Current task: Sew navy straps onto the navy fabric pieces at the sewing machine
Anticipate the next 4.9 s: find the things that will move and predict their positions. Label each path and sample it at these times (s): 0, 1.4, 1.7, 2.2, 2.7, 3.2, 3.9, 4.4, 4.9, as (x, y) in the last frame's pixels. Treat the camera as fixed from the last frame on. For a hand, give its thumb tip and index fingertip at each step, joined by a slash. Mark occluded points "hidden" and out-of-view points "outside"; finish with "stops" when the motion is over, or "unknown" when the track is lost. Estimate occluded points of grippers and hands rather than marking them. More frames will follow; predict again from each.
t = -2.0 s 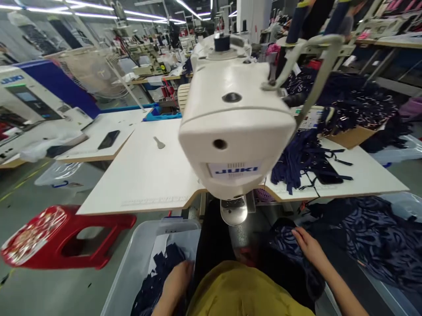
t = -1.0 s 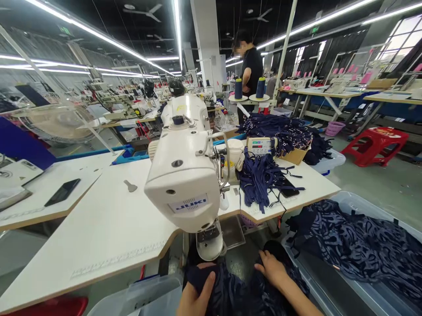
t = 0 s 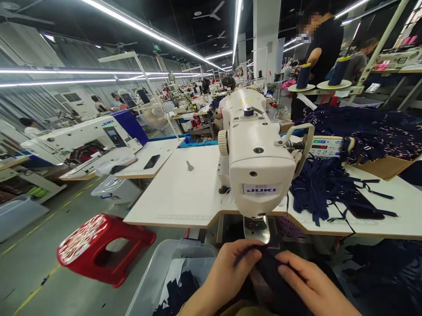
navy patterned fabric piece: (277, 279) (282, 262) (283, 263) (284, 264) (287, 264) (284, 265) (284, 267) (283, 265) (280, 261)
left hand: (263, 250)/(266, 253) (259, 249)/(261, 233) (260, 250)/(261, 232) (260, 250)/(261, 233) (257, 248)/(260, 232) (258, 245)/(259, 228) (259, 245)/(258, 229) (259, 245)/(259, 229) (259, 244)/(255, 229)
right hand: (276, 269)/(267, 272) (266, 226)/(258, 217) (265, 222)/(259, 222) (268, 223)/(261, 221) (265, 222)/(264, 230) (265, 222)/(263, 230) (265, 221)/(260, 229) (265, 221)/(260, 226) (264, 222)/(259, 224)

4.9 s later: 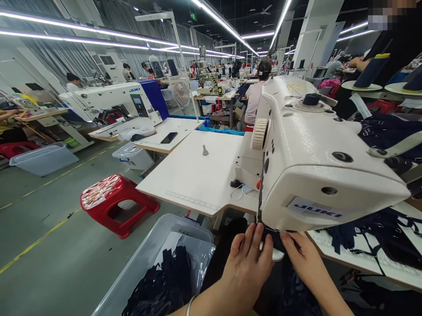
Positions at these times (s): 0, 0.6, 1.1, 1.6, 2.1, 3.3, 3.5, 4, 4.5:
navy patterned fabric piece: (293, 283) (290, 280) (283, 282) (279, 288) (283, 283) (288, 271) (292, 274) (278, 279) (288, 296)
navy strap: hidden hidden hidden hidden hidden hidden (356, 222) (349, 234) (309, 229)
left hand: (271, 254)/(269, 237) (272, 254)/(273, 239) (216, 233)/(224, 231) (264, 267)/(282, 254) (261, 262)/(274, 243) (256, 249)/(275, 238) (258, 250)/(278, 239) (260, 262)/(268, 257) (280, 265)/(282, 253)
right hand: (281, 232)/(272, 232) (289, 262)/(288, 264) (302, 270)/(299, 276) (281, 238)/(280, 241) (284, 229)/(287, 234) (330, 223)/(326, 227) (350, 216)/(354, 221) (343, 233)/(343, 242) (297, 228)/(296, 232)

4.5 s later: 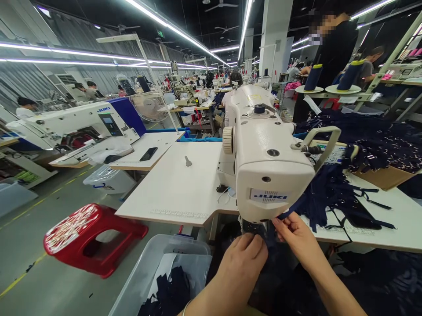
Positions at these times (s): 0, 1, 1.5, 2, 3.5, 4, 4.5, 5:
navy patterned fabric piece: (274, 281) (270, 274) (274, 272) (280, 268) (278, 266) (282, 272) (284, 269) (280, 263)
navy strap: (284, 216) (274, 225) (271, 225) hidden hidden hidden hidden hidden
left hand: (264, 255)/(265, 244) (258, 257)/(268, 245) (263, 256)/(269, 244) (269, 252)/(265, 233) (271, 253)/(262, 232) (271, 252)/(264, 233) (272, 249)/(265, 230) (270, 247)/(263, 230)
right hand: (274, 218)/(275, 222) (265, 222)/(272, 230) (268, 219)/(268, 220) (261, 211)/(260, 214) unknown

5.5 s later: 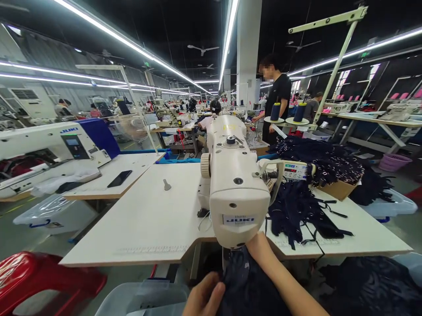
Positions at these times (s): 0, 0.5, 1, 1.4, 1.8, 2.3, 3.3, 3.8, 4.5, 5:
navy patterned fabric piece: (245, 285) (236, 299) (225, 314) outside outside outside outside outside outside outside
navy strap: hidden (268, 233) (317, 262) (252, 298) (246, 301) (251, 305) (264, 302) (267, 288) (277, 304) (250, 255)
right hand: (238, 225)/(234, 212) (281, 223)/(276, 224) (314, 249)/(309, 250) (254, 303)/(247, 292) (254, 311)/(247, 311) (255, 303)/(252, 313) (261, 289)/(263, 287) (257, 303)/(256, 297) (262, 309)/outside (245, 269)/(247, 269)

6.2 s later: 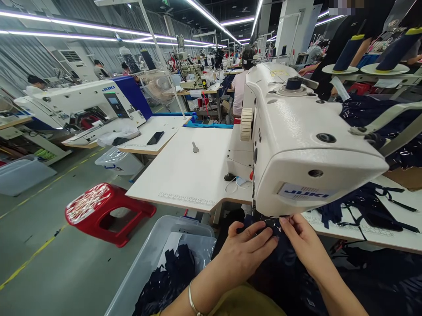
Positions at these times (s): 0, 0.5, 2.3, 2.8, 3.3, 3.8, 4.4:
navy patterned fabric piece: (287, 272) (286, 275) (287, 259) (280, 248) (266, 262) (242, 268) (278, 283)
left hand: (264, 247)/(278, 242) (261, 247)/(277, 243) (271, 238)/(270, 222) (274, 238)/(273, 223) (251, 242)/(259, 243) (211, 250)/(215, 235) (265, 271)/(261, 271)
right hand: (281, 218)/(282, 225) (275, 222)/(276, 219) (270, 205)/(266, 205) (287, 216)/(282, 218) unknown

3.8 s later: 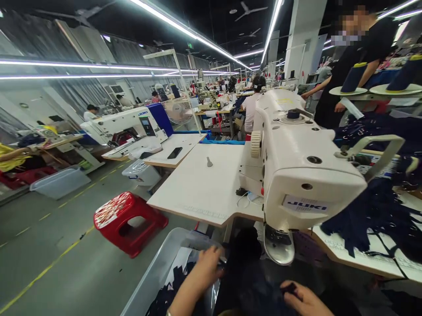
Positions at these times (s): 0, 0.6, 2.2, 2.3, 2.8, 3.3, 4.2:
navy patterned fabric piece: (254, 290) (294, 311) (295, 286) (296, 286) (300, 284) (301, 283) (306, 286)
left hand: (222, 265)/(227, 250) (279, 295)/(275, 295) (278, 256)/(287, 248) (275, 254)/(284, 243) (276, 253)/(282, 238) (276, 254)/(282, 238) (301, 276)/(289, 240)
right hand: (285, 286)/(283, 287) (287, 265)/(286, 274) unknown

